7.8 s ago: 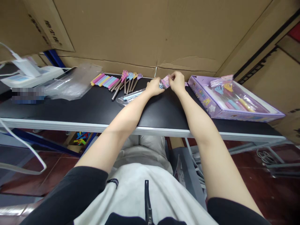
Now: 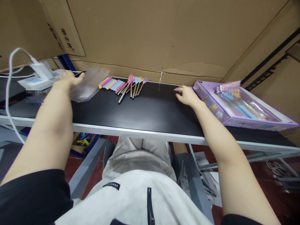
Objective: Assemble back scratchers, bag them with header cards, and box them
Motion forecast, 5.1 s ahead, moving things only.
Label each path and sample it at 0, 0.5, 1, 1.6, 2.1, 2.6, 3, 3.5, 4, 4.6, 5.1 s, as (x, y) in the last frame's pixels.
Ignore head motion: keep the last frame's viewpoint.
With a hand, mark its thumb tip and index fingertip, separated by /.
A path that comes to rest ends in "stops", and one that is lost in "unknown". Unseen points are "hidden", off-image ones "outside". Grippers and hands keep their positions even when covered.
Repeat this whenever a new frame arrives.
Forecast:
pink-claw telescopic back scratcher: (125, 90) (125, 90) (125, 90) (126, 90) (151, 83) (156, 82) (157, 84) stops
pink handle sleeve: (105, 82) (105, 82) (105, 82) (105, 82) (105, 82) (106, 81) (106, 80) (107, 79) (116, 75) (131, 79) (131, 78)
left hand: (90, 71)/(68, 70) (96, 74)/(92, 70) (126, 89)/(124, 88) (128, 90)/(125, 87) (144, 90)/(144, 89) (127, 79)/(128, 80) (116, 83)/(111, 82) (119, 80)/(103, 83) (114, 79)/(112, 76) (124, 77)/(124, 75) (124, 77)/(124, 74)
right hand: (176, 94)/(172, 90) (176, 95)/(172, 91) (167, 94)/(162, 93) (152, 97)/(147, 95) (152, 91)/(146, 85) (163, 84)/(160, 84) (163, 86)/(160, 85) stops

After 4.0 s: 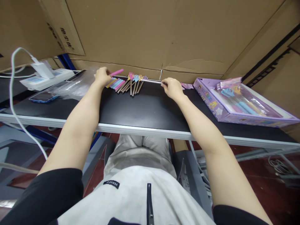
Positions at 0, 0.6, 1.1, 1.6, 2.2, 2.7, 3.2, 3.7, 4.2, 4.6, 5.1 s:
pink handle sleeve: (116, 73) (131, 77) (131, 76) (132, 77) (134, 76) (134, 76) (135, 74) (143, 78) (148, 78) (149, 81) (155, 92)
left hand: (114, 77)/(112, 74) (123, 75)/(124, 73) (124, 75)/(124, 72) (126, 76)/(125, 74) (128, 76)/(128, 75) (129, 76)/(129, 73) (133, 74)/(132, 71) (139, 77)/(139, 75) (144, 75)/(144, 76) (145, 82)/(143, 87) (156, 94)/(153, 93)

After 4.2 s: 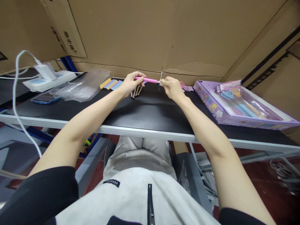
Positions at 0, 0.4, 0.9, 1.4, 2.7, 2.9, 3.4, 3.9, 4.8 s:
pink-claw telescopic back scratcher: (160, 82) (160, 83) (159, 90) (158, 91) (158, 91) (158, 91) (159, 90) (164, 81) (159, 81)
pink handle sleeve: (149, 80) (149, 83) (155, 94) (156, 97) (156, 97) (156, 98) (154, 93) (155, 85) (151, 85)
left hand: (145, 78)/(145, 78) (145, 84)/(144, 89) (156, 96)/(154, 95) (112, 75)/(98, 68) (140, 85)/(138, 85) (157, 95)/(149, 94) (152, 95)/(150, 94) (153, 86)/(151, 87) (153, 87)/(150, 88)
right hand: (160, 84)/(159, 88) (160, 84)/(157, 87) (165, 87)/(162, 86) (165, 87)/(161, 87) (166, 88)/(163, 88) (167, 88)/(165, 89) (166, 89)/(164, 89) (165, 81)/(164, 86) (165, 69)/(164, 78)

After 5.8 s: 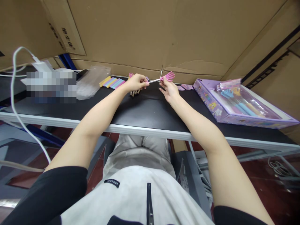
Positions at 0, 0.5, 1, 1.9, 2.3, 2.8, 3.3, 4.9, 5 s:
pink-claw telescopic back scratcher: (155, 81) (156, 77) (161, 74) (156, 78) (157, 77) (161, 69) (152, 74) stops
pink handle sleeve: (145, 83) (147, 80) (131, 76) (147, 80) (147, 79) (143, 77) (138, 75) (125, 74) (130, 75)
left hand: (149, 85)/(146, 86) (150, 82)/(148, 82) (134, 79)/(130, 79) (149, 81)/(146, 83) (149, 80)/(147, 83) unknown
right hand: (161, 71)/(162, 79) (164, 68)/(162, 75) (194, 58)/(185, 70) (167, 68)/(162, 77) (167, 67)/(163, 74) (195, 62)/(187, 69) (168, 65)/(164, 74) (181, 74)/(181, 75) (174, 74)/(174, 76)

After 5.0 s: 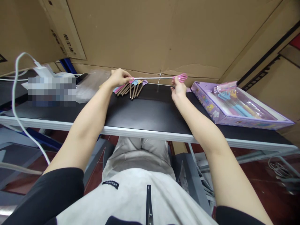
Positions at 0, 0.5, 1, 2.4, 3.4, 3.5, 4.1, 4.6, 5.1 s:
pink-claw telescopic back scratcher: (153, 78) (153, 78) (150, 86) (160, 91) stops
pink handle sleeve: (129, 79) (142, 92) (150, 98) (160, 98) stops
clear plastic bag: hidden hidden hidden (91, 84) (93, 79) (93, 79) (94, 78) (93, 78) (95, 76)
left hand: (134, 80)/(133, 81) (151, 82)/(150, 85) (151, 88)/(150, 91) (150, 98)/(152, 98) (107, 91)/(97, 84) (110, 89)/(103, 84) (115, 85)/(102, 83) (117, 79)/(106, 88) (120, 72)/(112, 79)
right hand: (172, 77)/(172, 79) (150, 77)/(154, 84) (146, 93)/(146, 93) (163, 96)/(163, 94) stops

